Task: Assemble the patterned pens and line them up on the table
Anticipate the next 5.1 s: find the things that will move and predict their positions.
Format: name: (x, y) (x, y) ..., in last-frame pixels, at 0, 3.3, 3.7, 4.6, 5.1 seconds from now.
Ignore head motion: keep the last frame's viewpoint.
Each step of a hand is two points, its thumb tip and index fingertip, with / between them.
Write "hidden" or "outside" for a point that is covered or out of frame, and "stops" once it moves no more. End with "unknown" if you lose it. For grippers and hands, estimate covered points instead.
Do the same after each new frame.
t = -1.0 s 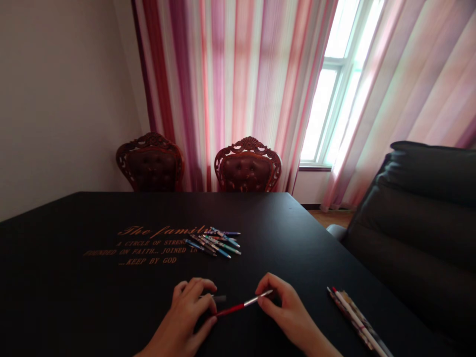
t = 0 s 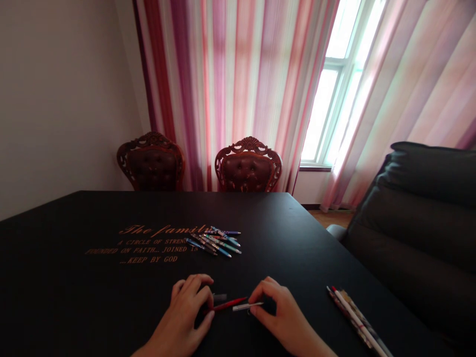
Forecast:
pen barrel with grey end: (219, 297) (219, 297) (219, 297) (208, 281) (208, 294)
red pen refill: (230, 303) (219, 305) (219, 305) (219, 305) (232, 296)
white pen barrel: (247, 306) (243, 312) (243, 312) (232, 309) (231, 307)
left hand: (206, 312)/(213, 310) (181, 290)/(189, 310) (214, 281)/(214, 286) (209, 291)/(210, 285) (214, 300)/(210, 303)
right hand: (254, 307)/(253, 307) (335, 324)/(318, 314) (249, 281)/(248, 289) (241, 308)/(240, 308) (247, 289)/(245, 290)

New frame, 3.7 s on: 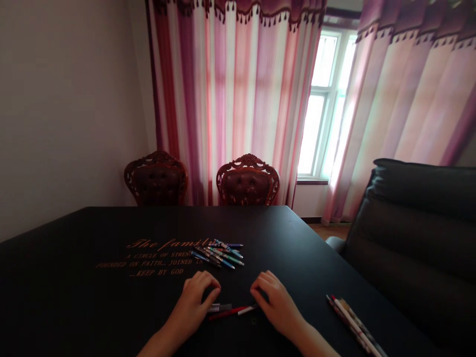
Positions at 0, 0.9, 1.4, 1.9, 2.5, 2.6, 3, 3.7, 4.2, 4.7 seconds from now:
pen barrel with grey end: (219, 307) (215, 289) (215, 302) (216, 294) (215, 299) (220, 302) (207, 281) (208, 285) hidden hidden
red pen refill: (226, 313) (226, 313) (237, 303) (239, 291) (237, 294) (236, 297) (214, 268) (219, 271) (224, 277) (233, 284)
white pen barrel: (247, 309) (239, 312) stops
left hand: (221, 288)/(221, 293) (217, 298)/(217, 293) (221, 308)/(217, 311) (220, 293)/(219, 301) (223, 299)/(221, 304) (224, 301)/(222, 306) (211, 280)/(211, 288) (214, 286)/(216, 291) (226, 294)/(225, 298) (232, 301)/(233, 315)
right hand: (253, 288)/(253, 296) (247, 314)/(246, 314) (252, 296)/(250, 297) (255, 286)/(257, 296) (254, 286)/(253, 294) (251, 289)/(248, 291) (253, 297)/(255, 303) (253, 318)/(256, 313) (246, 310)/(245, 309) (235, 304)/(235, 306)

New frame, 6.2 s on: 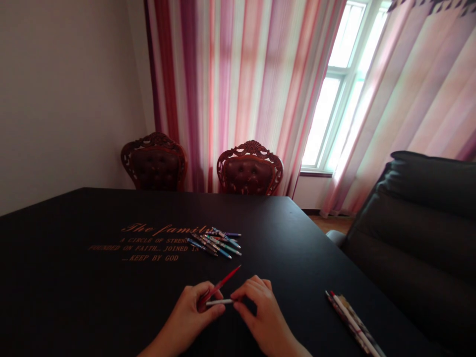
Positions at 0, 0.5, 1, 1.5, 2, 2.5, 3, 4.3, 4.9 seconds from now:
pen barrel with grey end: hidden hidden hidden (205, 287) (206, 290) (207, 294) (208, 298) (211, 301) (211, 296)
red pen refill: (226, 279) (218, 265) (225, 272) (228, 279) (228, 284) (223, 291) (222, 295) (222, 298) (219, 294)
white pen barrel: (220, 301) (257, 258) (257, 265) (256, 270) (253, 276) (243, 286) (239, 292) (238, 296) (235, 292)
left hand: (226, 304)/(221, 302) (209, 276)/(212, 287) (212, 281)/(213, 284) (214, 286)/(216, 289) (216, 291)/(217, 293) (219, 294)/(221, 296) (220, 298)/(223, 300) (220, 304)/(225, 301) (217, 299)/(223, 294)
right hand: (237, 303)/(233, 303) (261, 274)/(254, 271) (270, 269)/(267, 267) (270, 271)/(266, 271) (267, 274)/(263, 274) (256, 282)/(254, 284) (253, 283)/(255, 302) (251, 284)/(257, 312) (249, 286)/(251, 305)

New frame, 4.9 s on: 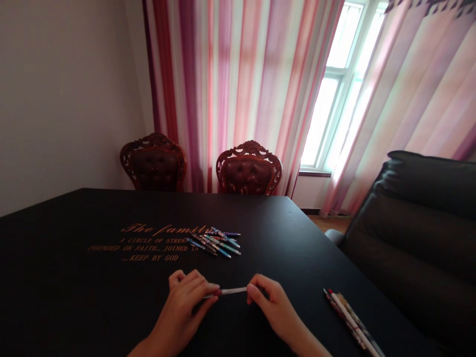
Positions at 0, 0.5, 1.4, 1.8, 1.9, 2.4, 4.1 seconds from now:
pen barrel with grey end: (210, 295) (204, 292) (204, 274) (206, 274) (207, 275) (209, 272) hidden
red pen refill: (219, 293) (215, 289) (216, 278) (216, 277) (216, 278) (217, 274) hidden
white pen barrel: (234, 291) (240, 280) (236, 282) (235, 284) (234, 285) (239, 278) hidden
left hand: (216, 297)/(222, 292) (217, 289)/(219, 277) (201, 268)/(208, 270) (202, 267)/(210, 268) (206, 271)/(210, 270) (204, 270)/(208, 263) (213, 285)/(214, 286)
right hand: (248, 284)/(250, 303) (251, 280)/(251, 288) (246, 287)/(249, 296) (244, 291)/(247, 297) (244, 293)/(245, 288) (255, 284)/(255, 285) unknown

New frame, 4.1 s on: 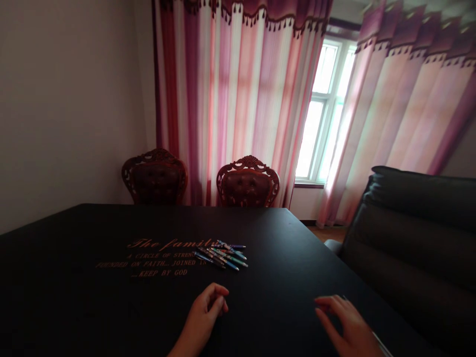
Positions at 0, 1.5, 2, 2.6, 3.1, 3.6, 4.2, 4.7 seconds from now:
light blue pen grip: hidden hidden hidden (258, 302) (262, 302) (278, 294) (262, 308) (265, 307)
silver-white pen tip: hidden hidden hidden hidden (271, 302) (286, 290) (273, 305) (275, 301)
dark pen refill: hidden hidden hidden hidden hidden (262, 306) (242, 312) (247, 314)

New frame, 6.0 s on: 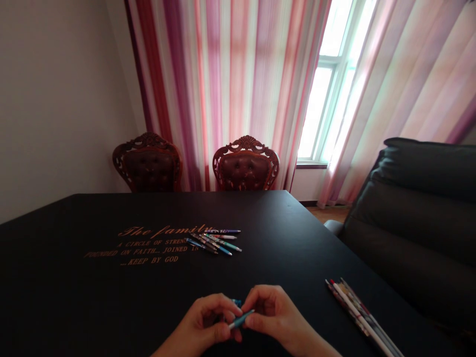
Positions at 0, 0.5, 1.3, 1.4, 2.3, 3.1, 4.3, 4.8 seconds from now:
light blue pen grip: (238, 321) (236, 337) (234, 311) (235, 310) (228, 312) (226, 321) (228, 303) (233, 312)
silver-white pen tip: (250, 312) (249, 324) hidden hidden (254, 288) (255, 304) (241, 300) hidden
left hand: (234, 334)/(240, 318) (233, 346)/(239, 334) (233, 316)/(230, 313) (232, 313)/(227, 316) (228, 313)/(228, 312) (224, 321)/(225, 318) (230, 308)/(228, 307) (235, 315)/(231, 315)
right hand: (245, 326)/(244, 314) (239, 344)/(242, 329) (241, 309)/(248, 324) (242, 307)/(249, 323) (262, 284)/(266, 292) (268, 307)/(266, 300) (249, 299)/(252, 303) (242, 311)/(246, 314)

